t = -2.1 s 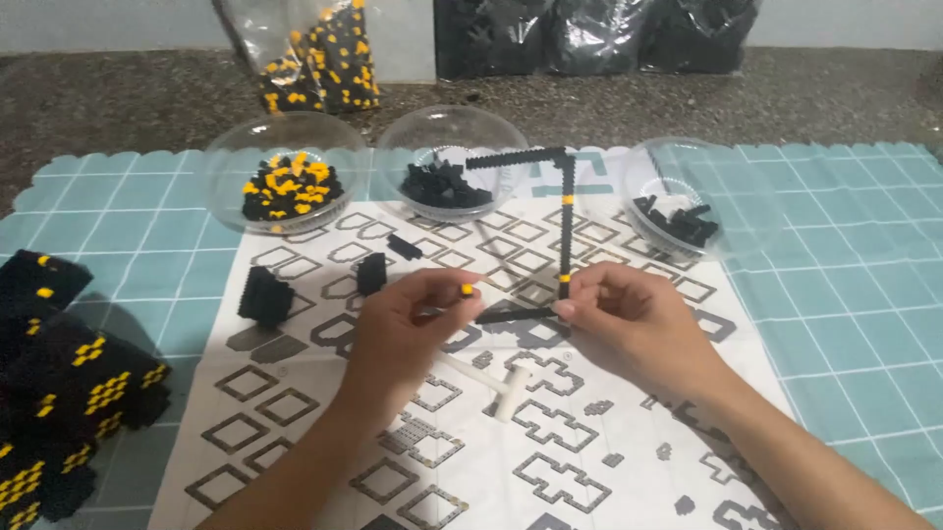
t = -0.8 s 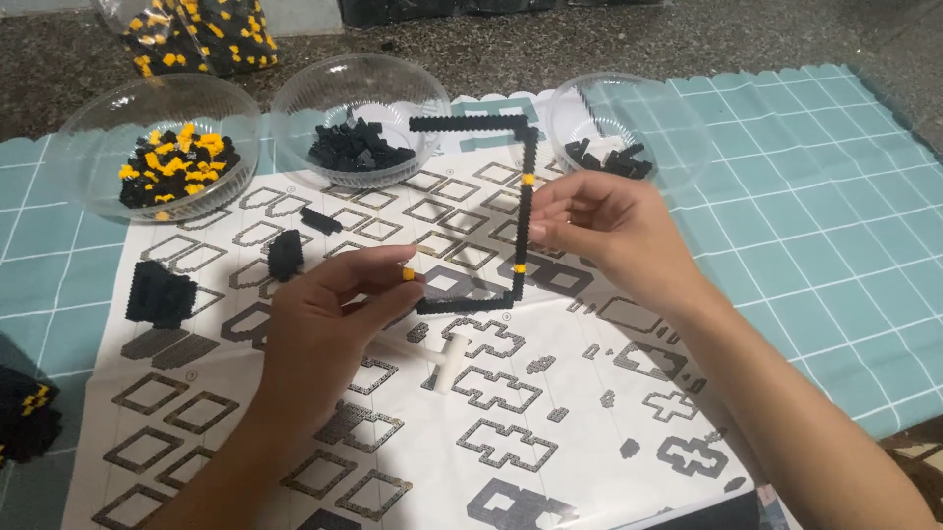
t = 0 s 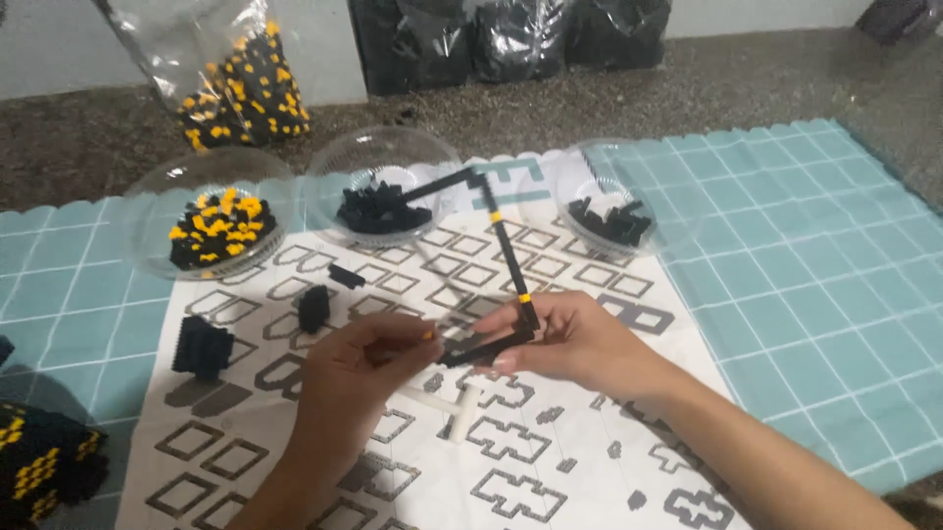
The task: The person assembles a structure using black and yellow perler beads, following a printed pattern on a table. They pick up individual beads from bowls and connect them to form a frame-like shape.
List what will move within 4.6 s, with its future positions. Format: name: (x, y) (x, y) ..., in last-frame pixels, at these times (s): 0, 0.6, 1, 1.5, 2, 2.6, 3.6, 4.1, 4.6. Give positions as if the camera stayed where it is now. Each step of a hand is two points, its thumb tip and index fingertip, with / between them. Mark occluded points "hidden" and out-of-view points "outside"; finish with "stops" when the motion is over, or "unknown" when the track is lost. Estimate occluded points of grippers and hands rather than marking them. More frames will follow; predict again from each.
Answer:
black and yellow block frame: (510, 258) (487, 228) outside outside outside outside (545, 307) (536, 294) (540, 317)
left hand: (436, 354)/(430, 333) (434, 361)/(438, 332) (90, 249)/(102, 241) (56, 259)/(60, 250) (61, 254)/(65, 245) (73, 247)/(91, 228) (443, 361)/(439, 306) (441, 353)/(432, 311) (474, 368)/(457, 329)
right hand: (497, 362)/(472, 335) (493, 343)/(473, 332) (373, 247)/(362, 244) (216, 200)/(207, 200) (225, 204)/(214, 194) (179, 182)/(169, 167) (650, 238)/(645, 210) (611, 262)/(604, 240) (609, 263)/(600, 245)

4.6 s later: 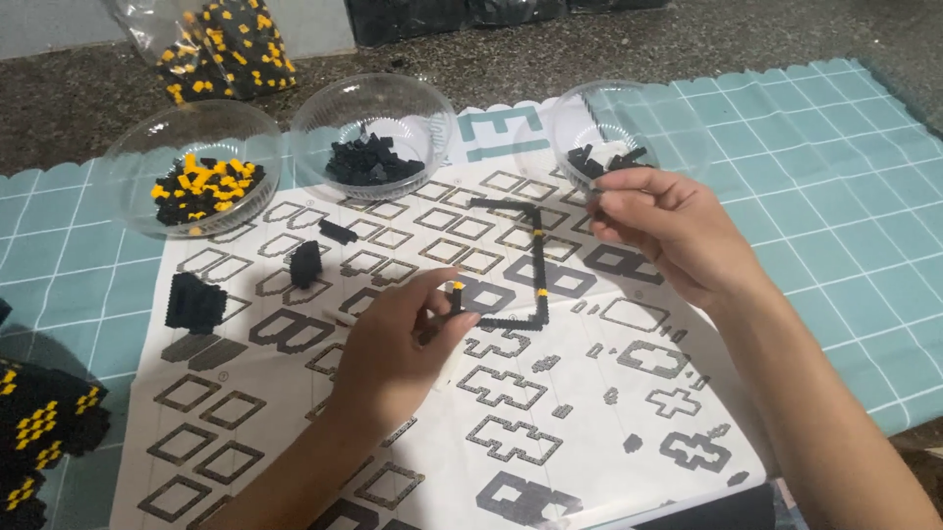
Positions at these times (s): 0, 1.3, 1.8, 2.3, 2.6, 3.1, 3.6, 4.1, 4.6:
black and yellow block frame: (539, 262) (549, 303) (549, 303) (516, 253) (494, 274) (478, 269) (459, 279) stops
left hand: (472, 314)/(455, 278) (515, 262)/(505, 275) (485, 246)/(494, 235) (412, 214)/(427, 227) (396, 211)/(409, 196) (478, 341)/(491, 331) (469, 344)/(470, 356) (474, 360)/(484, 332) (489, 361)/(480, 341)
right hand: (611, 204)/(602, 187) (518, 272)/(510, 210) (518, 271)/(523, 201) (524, 336)/(515, 332) (542, 358)/(534, 361) (543, 363)/(534, 359) (536, 362)/(520, 358) (515, 365)/(512, 349) (518, 363)/(520, 348)

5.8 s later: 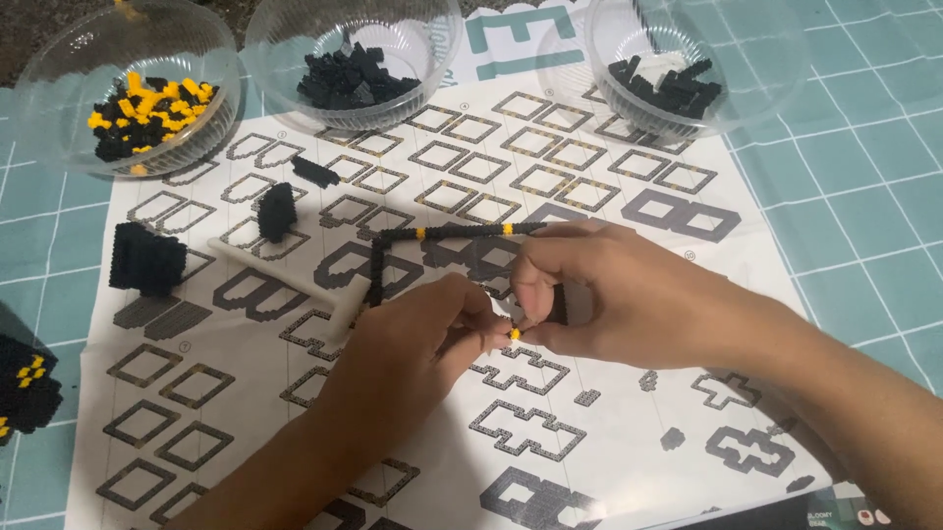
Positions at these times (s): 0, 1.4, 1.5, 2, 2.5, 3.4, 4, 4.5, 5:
black and yellow block frame: (464, 231) (467, 231) (468, 232) (470, 225) (476, 148) (465, 164) (464, 162) (465, 161) (473, 162)
small white plastic hammer: (302, 286) (302, 286) (302, 286) (302, 286) (299, 289) (512, 242) (491, 245) (490, 243) (510, 235)
tiny black block: hidden hidden hidden (510, 325) (520, 236) (519, 251) stops
left hand: (482, 330)/(481, 332) (500, 338)/(524, 327) (495, 332)/(510, 327) (327, 350)/(291, 309) (304, 363)/(313, 342) (457, 297)/(483, 242) (435, 314)/(463, 244) (439, 305)/(463, 241) (459, 300)/(476, 238)
right hand: (537, 333)/(540, 323) (524, 336)/(550, 326) (530, 332)/(546, 326) (537, 326)/(550, 317) (548, 229)/(555, 229) (542, 242)/(565, 233) (544, 242)/(560, 236) (547, 242)/(558, 233) (555, 254)/(563, 220)

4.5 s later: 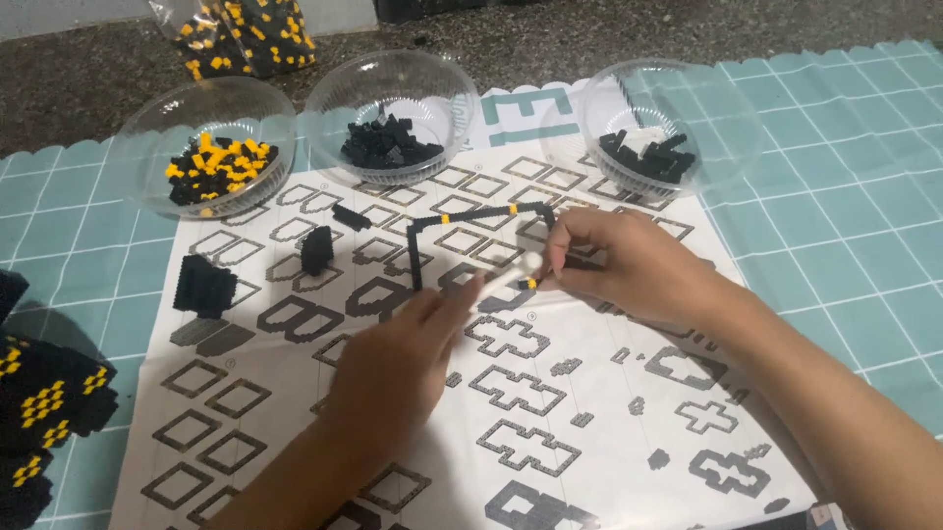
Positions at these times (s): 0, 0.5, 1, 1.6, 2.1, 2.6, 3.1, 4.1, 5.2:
black and yellow block frame: (479, 213) (485, 214) (484, 212) (490, 179) (458, 179) (475, 169) (527, 166) (557, 210) (610, 213)
small white plastic hammer: (498, 281) (514, 274) (495, 247) (460, 241) (504, 281) stops
tiny black block: (523, 284) (526, 284) (530, 281) (542, 246) (523, 264) (470, 253) (422, 243) (440, 269) (481, 269)
left hand: (453, 334)/(475, 278) (471, 329)/(487, 276) (451, 307)/(465, 255) (410, 288)/(424, 258) (498, 325)/(482, 267) (480, 319)/(477, 290) (425, 281)/(430, 246) (450, 291)/(452, 278) (484, 321)/(482, 282)
right hand: (547, 281)/(555, 274) (553, 291)/(560, 263) (557, 279)/(555, 266) (565, 253)/(590, 241) (545, 276)/(577, 271) (537, 256)/(539, 239) (545, 245)/(538, 222) (565, 240)/(560, 227) (543, 288)/(516, 279)

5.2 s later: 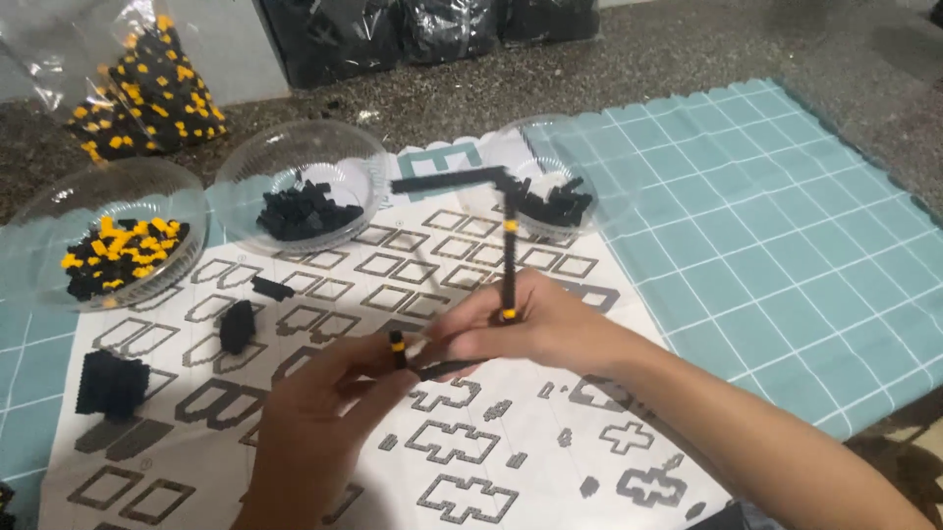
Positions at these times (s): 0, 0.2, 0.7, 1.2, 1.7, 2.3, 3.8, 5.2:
black and yellow block frame: (508, 269) (522, 243) (764, 83) (733, 106) (641, 107) (565, 150) (410, 209) (558, 134)
small white plastic hammer: (421, 347) (421, 347) (421, 347) (421, 347) (403, 326) (382, 302) (334, 298) (334, 298)
tiny black block: (396, 336) (407, 306) (639, 66) (626, 90) (527, 162) (460, 201) hidden (494, 190)
left hand: (407, 382)/(402, 343) (419, 357)/(413, 325) (557, 176)/(573, 178) (545, 182)/(576, 177) (472, 240)/(474, 217) (382, 319)/(376, 283) (390, 315)/(377, 297) (368, 311)/(368, 291)
right hand: (451, 351)/(426, 344) (475, 354)/(433, 304) (714, 76)/(658, 95) (686, 100)/(642, 122) (626, 115)/(564, 163) (516, 258)/(512, 202) (445, 337)/(423, 273) (529, 202)/(522, 186)

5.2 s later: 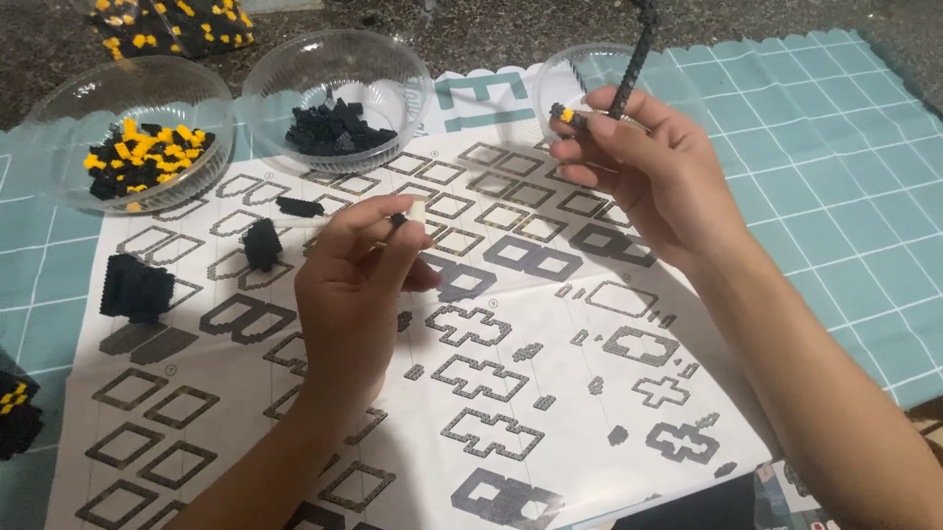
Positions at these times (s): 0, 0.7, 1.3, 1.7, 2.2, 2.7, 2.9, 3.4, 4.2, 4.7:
black and yellow block frame: (642, 44) (620, 16) (475, 50) (478, 44) (450, 93) (435, 111) stops
tiny black block: (557, 110) (540, 139) (507, 194) (504, 197) (483, 230) (471, 245) stops
short black block strip: (399, 219) (408, 219) (436, 235) (450, 246) (446, 244) (443, 242) (444, 243) (447, 243) stops
left hand: (413, 230)/(412, 209) (423, 234)/(415, 211) (445, 253)/(440, 231) (451, 262)/(449, 239) (447, 256)/(444, 227) stops
right hand: (598, 125)/(588, 109) (575, 156)/(577, 124) (541, 203)/(537, 167) (543, 208)/(514, 175) (518, 237)/(485, 216) (510, 252)/(473, 230) stops

